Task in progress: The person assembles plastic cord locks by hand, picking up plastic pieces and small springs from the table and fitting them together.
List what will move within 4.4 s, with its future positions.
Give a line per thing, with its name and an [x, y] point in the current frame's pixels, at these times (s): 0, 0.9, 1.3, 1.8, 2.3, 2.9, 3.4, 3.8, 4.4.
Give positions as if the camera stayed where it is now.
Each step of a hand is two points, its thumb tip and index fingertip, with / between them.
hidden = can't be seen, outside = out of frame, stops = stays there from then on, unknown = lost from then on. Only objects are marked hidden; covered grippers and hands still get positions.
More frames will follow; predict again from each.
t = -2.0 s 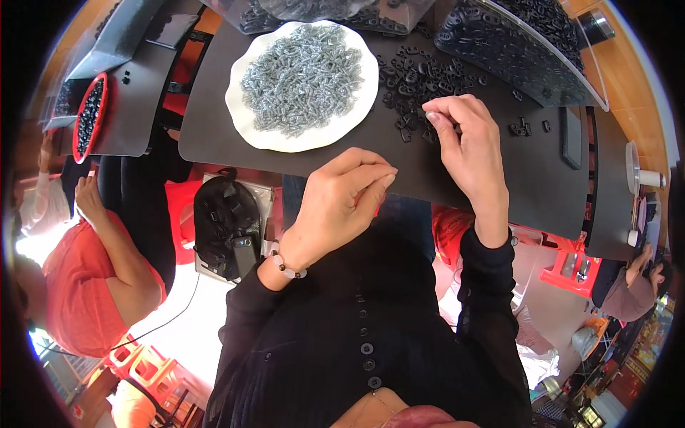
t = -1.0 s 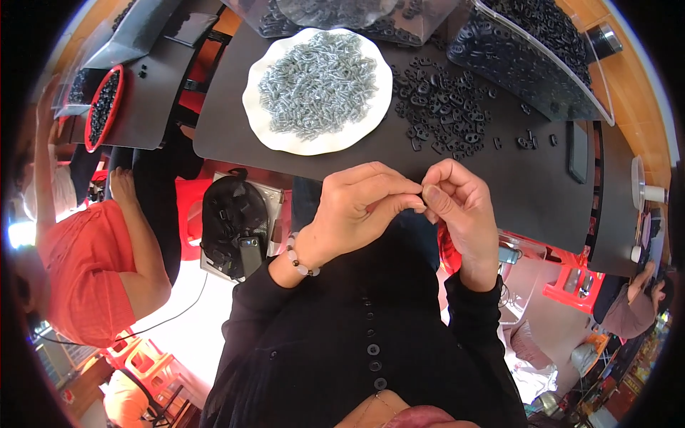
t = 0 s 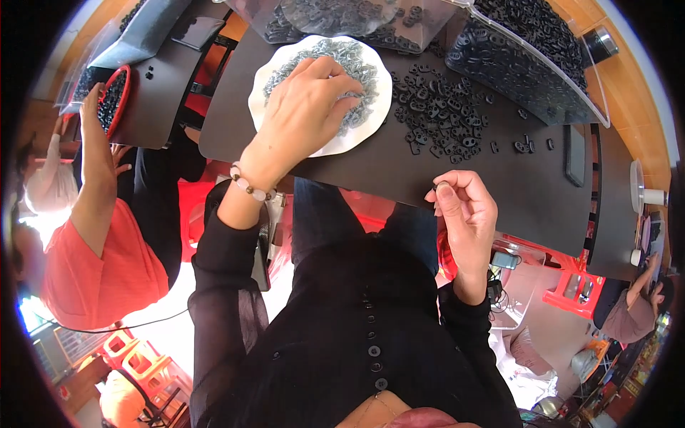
black plastic cord lock plunger: [436, 188] [416, 165] [419, 162] [423, 187] [425, 191] [423, 199] [424, 197] [421, 198] [466, 190]
small metal spring: hidden hidden hidden [417, 182] [421, 190] [422, 193] [423, 195] [421, 194] [462, 184]
left hand: [349, 100]/[353, 92] [325, 87]/[324, 85] [351, 109]/[348, 114] [408, 177]/[405, 180] [413, 185]/[408, 185] [413, 190]/[408, 194] [415, 191]/[411, 193] [416, 194]/[414, 193] [419, 97]/[415, 78]
right hand: [440, 187]/[438, 185] [423, 161]/[416, 157] [422, 161]/[417, 150] [430, 186]/[430, 172] [431, 191]/[430, 185] [429, 195]/[428, 191] [432, 195]/[430, 190] [428, 196]/[428, 192] [474, 189]/[472, 185]

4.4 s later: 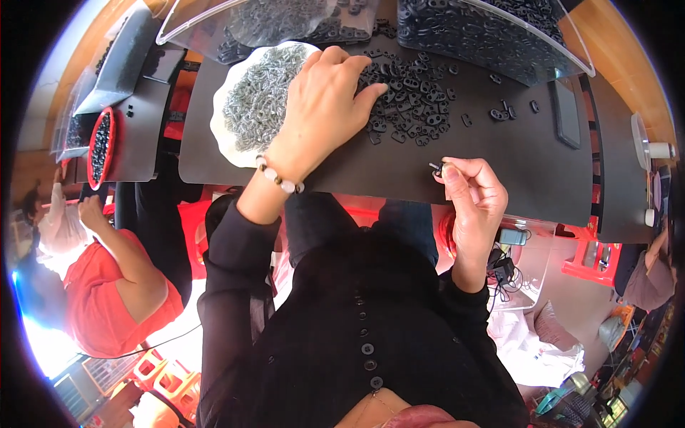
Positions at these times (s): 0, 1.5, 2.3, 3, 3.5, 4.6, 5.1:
black plastic cord lock plunger: [439, 171] [426, 178] [409, 191] [413, 219] [411, 228] [407, 205] [401, 194]
small metal spring: [433, 166] [420, 174] [405, 188] hidden hidden hidden hidden
black oval cord lock housing: hidden [389, 167] [395, 187] [402, 217] [402, 228] [399, 207] [394, 198]
left hand: [372, 83]/[364, 65] [385, 183]/[390, 158] [388, 198]/[396, 172] [401, 235]/[404, 197] [397, 242]/[408, 210] [397, 227]/[400, 191] [386, 215]/[391, 182]
right hand: [447, 169]/[445, 165] [433, 174]/[431, 169] [415, 187]/[415, 185] [422, 217]/[387, 205] [420, 229]/[394, 225] [424, 194]/[386, 204] [419, 181]/[384, 197]

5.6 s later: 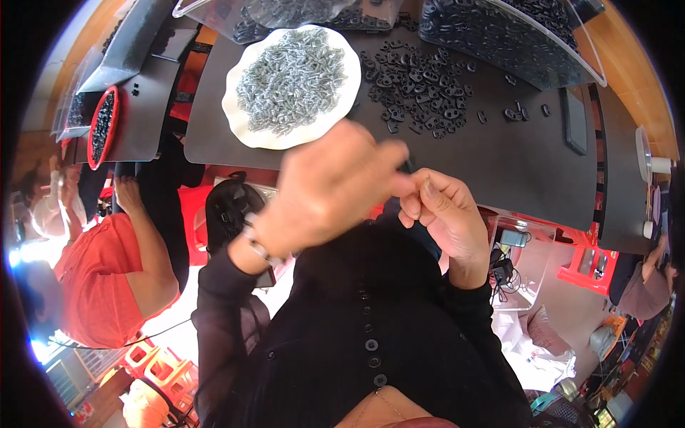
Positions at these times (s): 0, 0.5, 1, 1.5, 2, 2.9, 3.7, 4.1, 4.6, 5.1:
left hand: [391, 181]/[395, 152] outside [363, 151]/[371, 141] [380, 168]/[386, 158] [383, 159]/[388, 152] [382, 159]/[387, 150] [379, 154]/[384, 145] [362, 151]/[365, 140] [297, 94]/[290, 87] [279, 68]/[279, 67]
right hand: [428, 180]/[398, 193] [448, 180]/[421, 185] [472, 128]/[470, 120] [459, 125]/[460, 114] [419, 72]/[418, 60] [406, 127]/[399, 122] [422, 119]/[412, 109] [409, 122]/[400, 114] [405, 122]/[402, 116] [406, 121]/[406, 114]

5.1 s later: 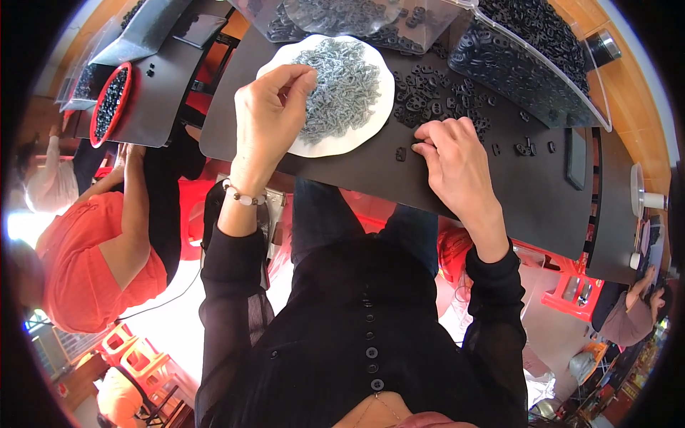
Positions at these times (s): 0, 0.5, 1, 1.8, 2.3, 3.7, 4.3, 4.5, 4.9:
black plastic cord lock plunger: [420, 142] [435, 161] [425, 184] [421, 187] [420, 189] [425, 190] [422, 190] [441, 191] [473, 193]
small metal spring: hidden hidden [415, 178] [418, 182] [418, 185] [420, 184] [421, 185] [435, 185] [470, 188]
left hand: [312, 76]/[311, 74] [379, 142]/[389, 146] [408, 174]/[412, 182] [412, 176]/[408, 184] [413, 177]/[408, 187] [411, 180]/[411, 185] [415, 184]/[414, 185] [407, 183]/[406, 173] [402, 171]/[396, 148]
right hand: [425, 145]/[426, 138] [437, 162]/[434, 150] [427, 189]/[429, 173] [424, 192]/[426, 182] [426, 193]/[427, 185] [432, 189]/[432, 181] [427, 191]/[426, 183] [444, 192]/[444, 184] [480, 196]/[479, 185]

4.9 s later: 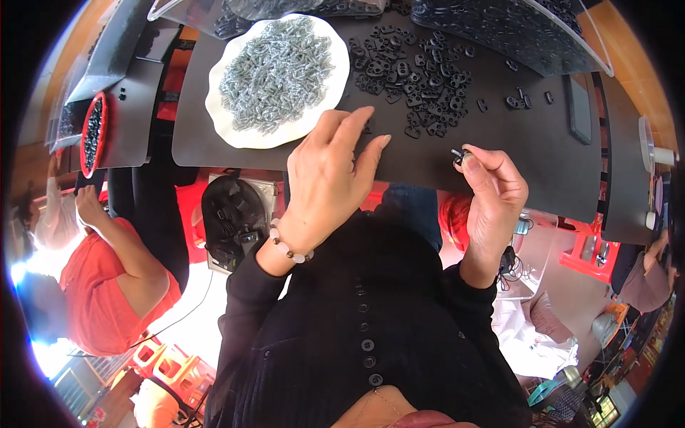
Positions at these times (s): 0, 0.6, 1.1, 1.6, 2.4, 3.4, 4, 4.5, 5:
black plastic cord lock plunger: [460, 157] [470, 161] [474, 159] [470, 154] [468, 155] [428, 175] [429, 195] [438, 202] [440, 204]
small metal spring: [456, 152] [467, 155] [471, 154] [466, 150] [464, 150] [420, 172] hidden hidden hidden
black oval cord lock housing: hidden hidden [440, 130] [410, 132] [389, 142] [407, 172] [417, 193] [427, 201] [429, 204]
left hand: [377, 143]/[366, 119] [454, 115]/[452, 97] [444, 112]/[445, 93] [396, 136]/[404, 124] [386, 155]/[380, 128] [403, 186]/[408, 155] [415, 211]/[421, 177] [418, 218]/[429, 183] [424, 220]/[433, 187]
right hand: [469, 161]/[466, 148] [477, 162]/[479, 151] [482, 164]/[482, 152] [474, 159]/[477, 146] [473, 160]/[477, 147] [435, 175]/[433, 169] [431, 197]/[429, 187] [447, 204]/[417, 185] [451, 208]/[420, 197]

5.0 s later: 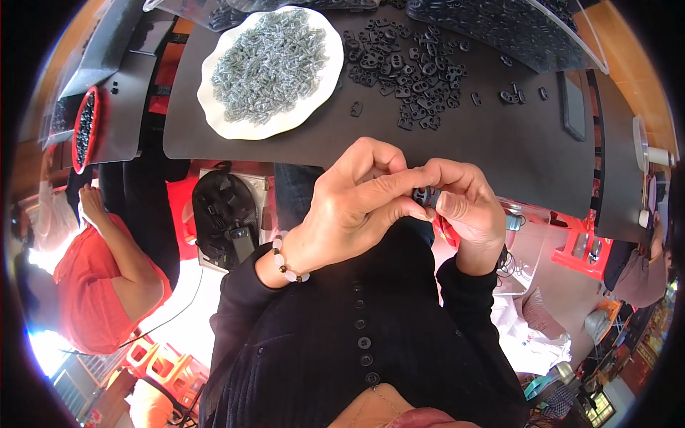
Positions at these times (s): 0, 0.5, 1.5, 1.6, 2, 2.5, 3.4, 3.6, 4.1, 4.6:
black plastic cord lock plunger: [433, 197] [429, 211] [415, 167] hidden hidden hidden hidden hidden hidden hidden
black oval cord lock housing: [423, 196] [422, 211] [407, 169] hidden hidden hidden hidden hidden hidden hidden
left hand: [418, 213]/[427, 179] [407, 212]/[432, 191] [399, 183]/[407, 150] [381, 147]/[386, 108] outside [381, 152]/[385, 144] [384, 148]/[384, 139] [384, 149]/[377, 145] [383, 141]/[367, 147] [337, 120]/[331, 115]
right hand: [445, 200]/[413, 190] [440, 212]/[418, 208] [434, 172]/[397, 179] [429, 176]/[395, 184] [439, 165]/[411, 170] [473, 83]/[467, 67] [401, 148]/[403, 138] [442, 125]/[439, 115] [449, 123]/[446, 110] [442, 121]/[438, 110]

